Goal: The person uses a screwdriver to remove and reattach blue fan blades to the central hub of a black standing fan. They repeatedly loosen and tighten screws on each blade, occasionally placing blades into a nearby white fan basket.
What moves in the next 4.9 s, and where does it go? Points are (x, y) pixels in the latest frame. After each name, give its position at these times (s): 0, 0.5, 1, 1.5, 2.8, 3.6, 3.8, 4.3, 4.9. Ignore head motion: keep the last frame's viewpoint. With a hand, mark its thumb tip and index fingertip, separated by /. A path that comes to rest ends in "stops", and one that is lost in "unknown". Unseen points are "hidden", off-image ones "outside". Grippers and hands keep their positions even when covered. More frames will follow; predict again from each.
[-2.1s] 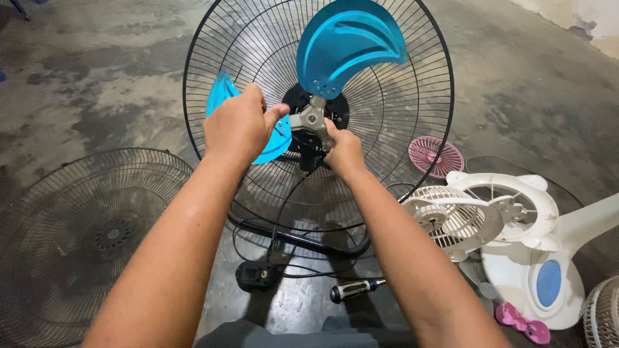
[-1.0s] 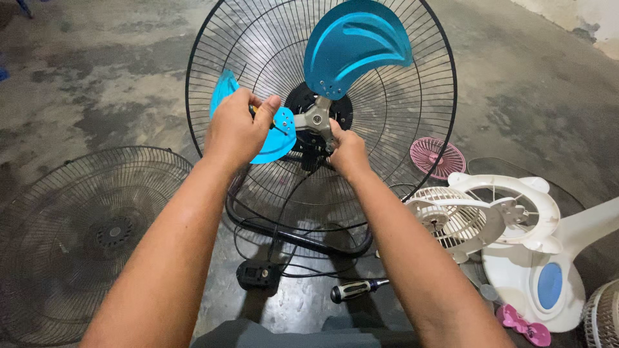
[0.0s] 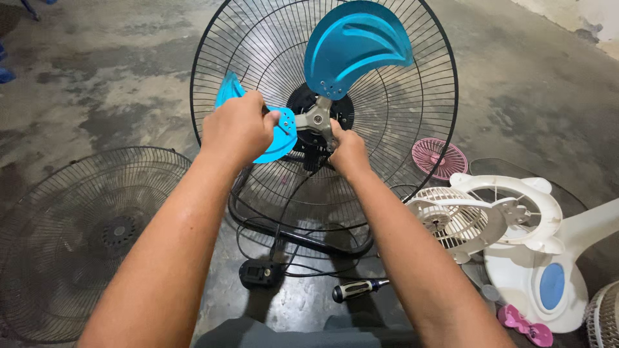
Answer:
left hand: (281, 112)/(259, 112) (285, 107)/(266, 89) (278, 111)/(250, 116) (278, 108)/(257, 100) (280, 105)/(254, 84) (280, 95)/(262, 75) (280, 111)/(260, 111) (284, 99)/(261, 80) (285, 114)/(253, 117)
right hand: (336, 151)/(329, 120) (334, 155)/(330, 120) (337, 152)/(329, 119) (337, 150)/(330, 119) (319, 137)/(320, 116) (296, 135)/(293, 126) (295, 134)/(292, 126) (292, 136)/(294, 127) (289, 137)/(293, 125)

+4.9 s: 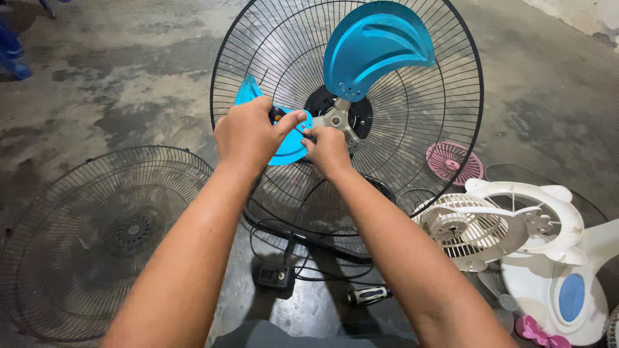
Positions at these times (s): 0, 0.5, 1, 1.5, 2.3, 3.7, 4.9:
yellow and black screwdriver: (280, 116) (284, 116) (283, 123) (254, 128) (262, 129) (351, 145) (552, 265)
left hand: (299, 120)/(267, 123) (300, 115)/(285, 88) (294, 125)/(279, 113) (267, 116)/(246, 130) (276, 120)/(256, 128) (371, 130)/(348, 140) (556, 263)/(536, 258)
right hand: (302, 141)/(306, 130) (303, 142)/(306, 131) (306, 141)/(309, 132) (309, 136)/(312, 138) (312, 135)/(312, 137) (395, 150)/(395, 146) (576, 303)/(572, 295)

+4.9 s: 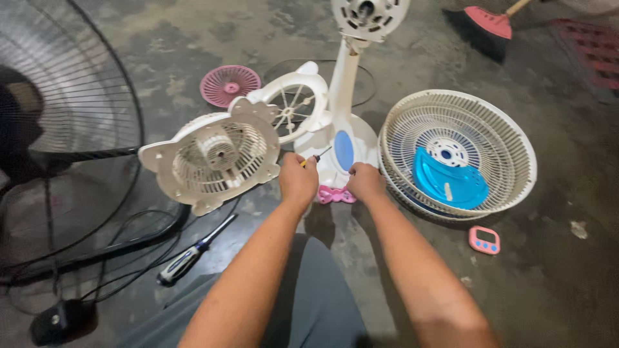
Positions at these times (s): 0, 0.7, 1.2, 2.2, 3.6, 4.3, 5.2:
yellow and black screwdriver: (311, 160) (298, 172) (288, 181) (22, 199) outside outside outside
left hand: (312, 158)/(301, 161) (319, 183)/(318, 177) (295, 175)/(294, 167) (21, 221)/(20, 208) outside outside outside
right hand: (353, 177)/(351, 172) (349, 190)/(348, 181) (331, 171)/(332, 160) (124, 156)/(121, 146) outside outside outside

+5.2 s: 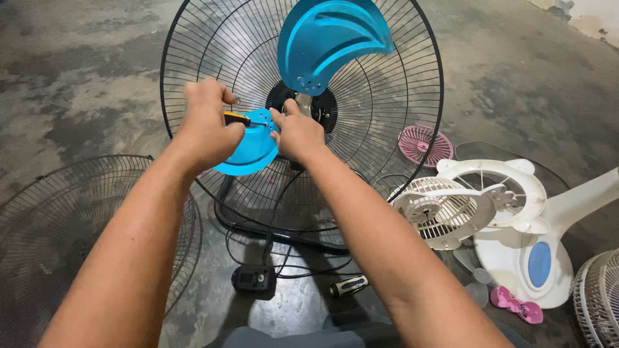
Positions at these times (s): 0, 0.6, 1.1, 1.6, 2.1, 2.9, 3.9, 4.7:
yellow and black screwdriver: (238, 119) (236, 118) (240, 117) (237, 113) (230, 119) (204, 133) (214, 142) (217, 147)
blue fan blade: (242, 143) (242, 143) (242, 143) (242, 143) (242, 143) (242, 143) (220, 129) (223, 133)
left hand: (237, 123)/(228, 95) (233, 118)/(226, 91) (253, 111)/(236, 114) (253, 111)/(225, 116) (250, 126)/(226, 124) (217, 143)/(195, 158) (222, 154)/(191, 138) (226, 159)/(195, 140)
right hand: (273, 135)/(271, 110) (272, 137)/(271, 110) (269, 139)/(261, 116) (271, 141)/(261, 117) (272, 139)/(263, 116) (274, 137)/(265, 115) (273, 125)/(272, 123) (270, 125)/(268, 122)

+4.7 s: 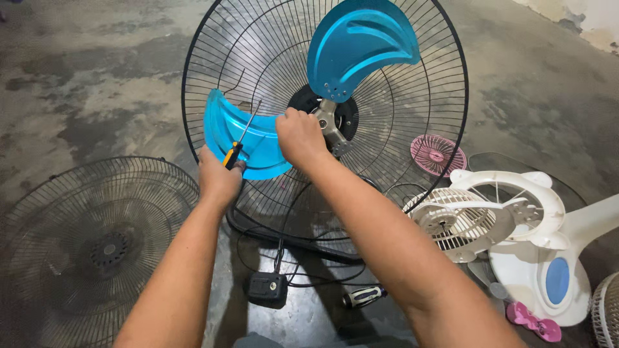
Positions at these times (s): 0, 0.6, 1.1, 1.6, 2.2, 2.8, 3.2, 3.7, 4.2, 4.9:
yellow and black screwdriver: (234, 153) (230, 151) (209, 146) (236, 151) (362, 159) (478, 193) (499, 221) (485, 226) (514, 242) (590, 282)
blue fan blade: (246, 141) (245, 138) (243, 138) (282, 148) (437, 177) (575, 227) (582, 255) (565, 258) (567, 275) outside
left hand: (242, 165)/(212, 145) (241, 162)/(212, 141) (233, 158)/(204, 128) (258, 163)/(231, 132) (374, 177)/(360, 142) (482, 215)/(479, 177) (499, 241)/(496, 207) (490, 248)/(485, 213) (519, 265)/(517, 229) (594, 298)/(574, 280)
right hand: (287, 133)/(285, 129) (289, 128)/(288, 125) (290, 132)/(284, 123) (319, 137)/(323, 137) (472, 176)/(473, 163) (539, 259)/(540, 257) (543, 297)/(544, 291) (539, 296)/(543, 286) (559, 274)/(553, 268) outside

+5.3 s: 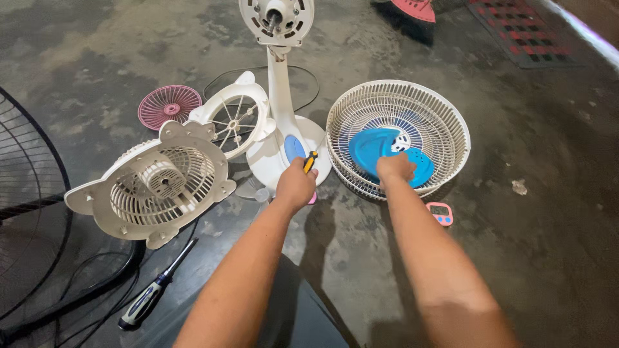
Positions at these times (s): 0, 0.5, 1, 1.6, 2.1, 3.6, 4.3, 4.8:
yellow and black screwdriver: (310, 160) (271, 156) (165, 174) outside outside outside outside outside
blue fan blade: (371, 150) (374, 167) stops
left hand: (315, 170)/(303, 161) (275, 168)/(265, 161) (174, 183)/(162, 175) (1, 254)/outside outside outside outside outside
right hand: (386, 161)/(400, 158) (319, 154)/(338, 137) (224, 154)/(241, 127) (84, 191)/(85, 153) outside outside outside outside

